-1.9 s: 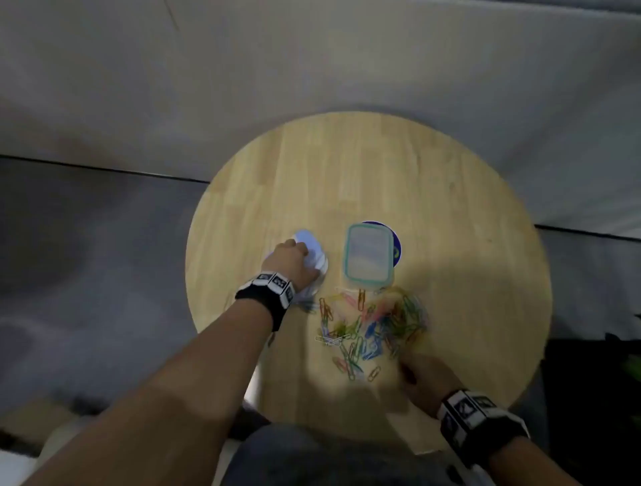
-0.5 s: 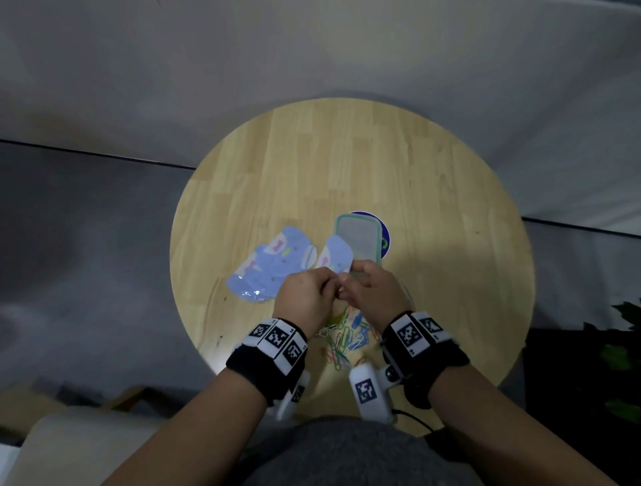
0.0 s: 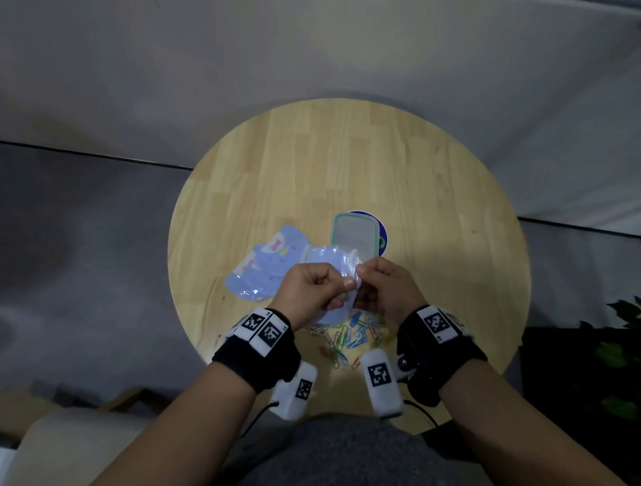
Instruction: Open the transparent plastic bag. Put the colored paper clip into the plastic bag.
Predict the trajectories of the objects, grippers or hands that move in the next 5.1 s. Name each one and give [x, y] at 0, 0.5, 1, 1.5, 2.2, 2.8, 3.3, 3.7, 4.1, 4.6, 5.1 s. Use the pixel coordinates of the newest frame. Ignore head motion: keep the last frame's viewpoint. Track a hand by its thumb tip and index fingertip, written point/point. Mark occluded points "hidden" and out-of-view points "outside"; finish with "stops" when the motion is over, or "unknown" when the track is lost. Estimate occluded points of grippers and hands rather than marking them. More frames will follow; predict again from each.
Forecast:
small transparent blue-printed plastic bag: [334, 281] [342, 280] [335, 256] [346, 299] [341, 287] [324, 302] [346, 298] [346, 287] [362, 298] [358, 287] [324, 288]
left hand: [349, 283]/[342, 292] [336, 274]/[330, 278] [357, 282]/[347, 285] [353, 334]/[352, 254] [351, 310]/[333, 269] [334, 328]/[318, 288] [356, 323]/[334, 282] [360, 309]/[334, 267] [375, 324]/[354, 277] [373, 307]/[346, 262] [337, 310]/[312, 268]
right hand: [355, 269]/[360, 278] [356, 272]/[366, 277] [354, 285]/[340, 294] [363, 298]/[328, 295] [352, 285]/[347, 284] [380, 304]/[383, 291] [374, 288]/[379, 278] [373, 285]/[377, 275] [376, 275]/[374, 265] [365, 281]/[367, 263] [376, 347]/[400, 312]

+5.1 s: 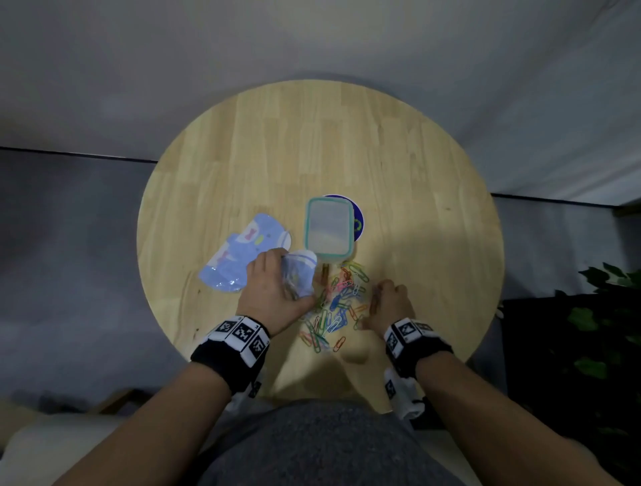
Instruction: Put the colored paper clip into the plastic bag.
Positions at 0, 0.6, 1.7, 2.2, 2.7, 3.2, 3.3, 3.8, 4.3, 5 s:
small transparent blue-printed plastic bag: [298, 274] [298, 282] [328, 270] [304, 281] [302, 292] [312, 291] [325, 285] [327, 272] [303, 278] [303, 286]
bunch of colored paper clips: [338, 305] [338, 305] [338, 305] [338, 305] [326, 307] [321, 321] stops
left hand: [313, 294]/[286, 255] [306, 307]/[284, 265] [338, 293]/[313, 252] [313, 305]/[288, 267] [309, 320]/[287, 277] [320, 316]/[300, 277] [331, 311]/[309, 272] [338, 291]/[314, 253] [311, 304]/[290, 262] [310, 313]/[290, 274]
right hand: [356, 329]/[378, 293] [338, 291]/[359, 285] [338, 252]/[338, 245] [341, 308]/[358, 278] [349, 308]/[341, 292] [340, 283]/[346, 279] [339, 267]/[344, 262] [332, 258]/[328, 259] [370, 279]/[360, 254] [347, 294]/[351, 290]

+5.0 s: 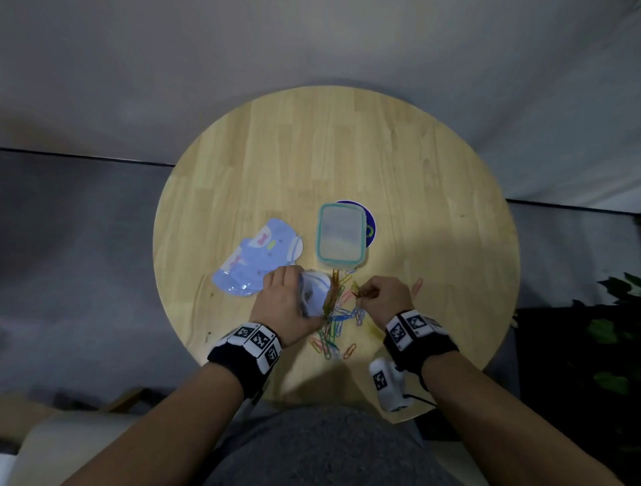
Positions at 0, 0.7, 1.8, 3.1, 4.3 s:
small transparent blue-printed plastic bag: [314, 292] [339, 278] [308, 292] [313, 287] [318, 294]
bunch of colored paper clips: [339, 319] [339, 319] [339, 319] [339, 319] [354, 311]
left hand: [321, 320]/[302, 279] [349, 300]/[325, 259] [314, 320]/[291, 277] [324, 311]/[296, 272] [331, 322]/[303, 279]
right hand: [358, 301]/[362, 297] [353, 265]/[350, 264] [355, 317]/[351, 311] [350, 357]/[376, 320] [363, 309]/[363, 304]

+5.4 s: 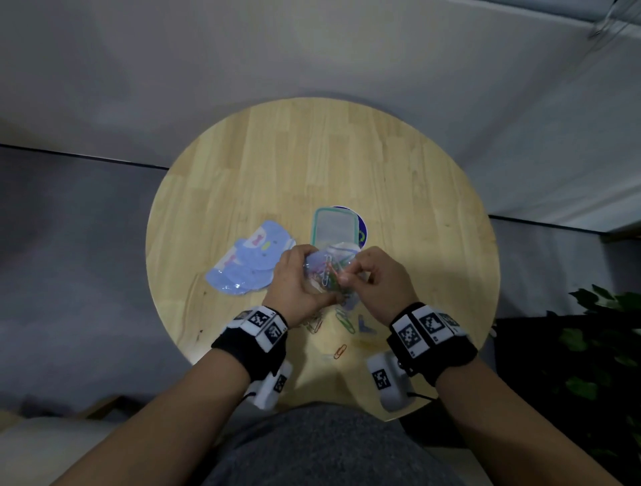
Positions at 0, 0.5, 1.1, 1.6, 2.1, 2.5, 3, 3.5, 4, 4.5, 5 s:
small transparent blue-printed plastic bag: [330, 272] [337, 282] [338, 281] [337, 282] [344, 279] [319, 272] [290, 286] [294, 291] [295, 295] stops
bunch of colored paper clips: [330, 279] [336, 285] [338, 290] [335, 289] [344, 289] [337, 295] [327, 303] stops
left hand: [341, 292]/[316, 254] [309, 265]/[321, 270] [311, 258]/[323, 265] [306, 257]/[318, 265] [348, 287]/[330, 237] [332, 292]/[309, 247] [304, 308]/[277, 276] [306, 314]/[281, 280] [305, 321]/[281, 287] stops
right hand: [342, 278]/[345, 280] [349, 279]/[351, 278] [343, 278]/[339, 266] [349, 281]/[351, 274] [348, 277]/[341, 278] [328, 272]/[322, 265] [372, 335]/[370, 325] [332, 351]/[333, 309] [341, 337]/[330, 321] [345, 338]/[332, 325] [344, 335]/[335, 323]

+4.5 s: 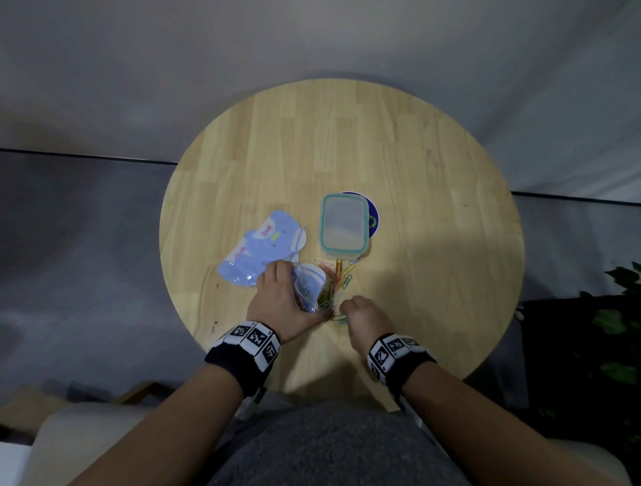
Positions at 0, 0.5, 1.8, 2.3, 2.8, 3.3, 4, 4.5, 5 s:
small transparent blue-printed plastic bag: [311, 287] [308, 287] [321, 273] [309, 282] [302, 282] [301, 282] [302, 283] [310, 284] [330, 284]
bunch of colored paper clips: [334, 294] [334, 294] [334, 294] [334, 294] [334, 294] [334, 294] [333, 295] [341, 278] [336, 275]
left hand: [318, 311]/[294, 276] [315, 312]/[292, 276] [334, 295]/[306, 265] [324, 306]/[292, 271] [319, 304]/[286, 272] [313, 307]/[282, 272] [312, 309]/[286, 274] [320, 309]/[293, 273] [336, 308]/[318, 269]
right hand: [358, 326]/[345, 313] [357, 323]/[348, 311] [335, 264]/[334, 256] [366, 322]/[358, 297] [352, 301]/[332, 278] [346, 310]/[344, 271] [350, 299]/[349, 291] [351, 288]/[349, 282] [341, 276]/[342, 275]

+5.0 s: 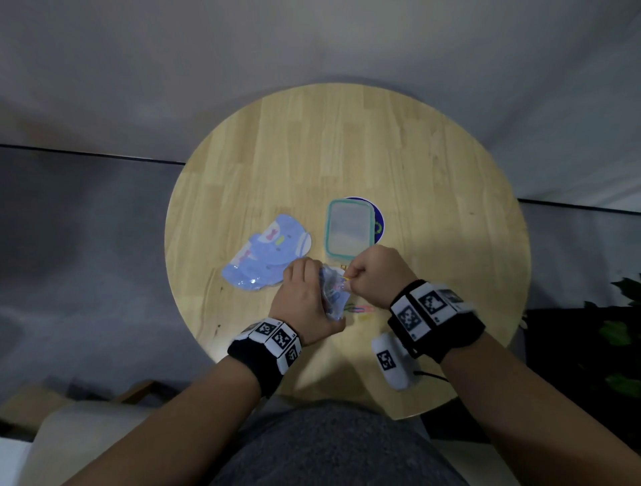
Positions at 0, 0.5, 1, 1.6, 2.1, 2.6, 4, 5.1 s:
small transparent blue-printed plastic bag: [335, 291] [326, 279] [330, 267] [313, 290] [309, 291] [311, 292] [304, 288] [302, 297]
bunch of colored paper clips: [343, 285] hidden hidden [334, 307] stops
left hand: [340, 316]/[322, 276] [339, 300]/[312, 268] [331, 283]/[314, 256] [324, 316]/[298, 278] [317, 315]/[292, 280] [318, 315]/[295, 280] [315, 311]/[287, 280] [309, 322]/[285, 288]
right hand: [346, 283]/[347, 282] [326, 281]/[331, 298] [328, 289]/[321, 288] [405, 296]/[395, 289] [360, 315]/[357, 306] [353, 310]/[360, 307] [369, 289]/[356, 264] [368, 320]/[365, 304]

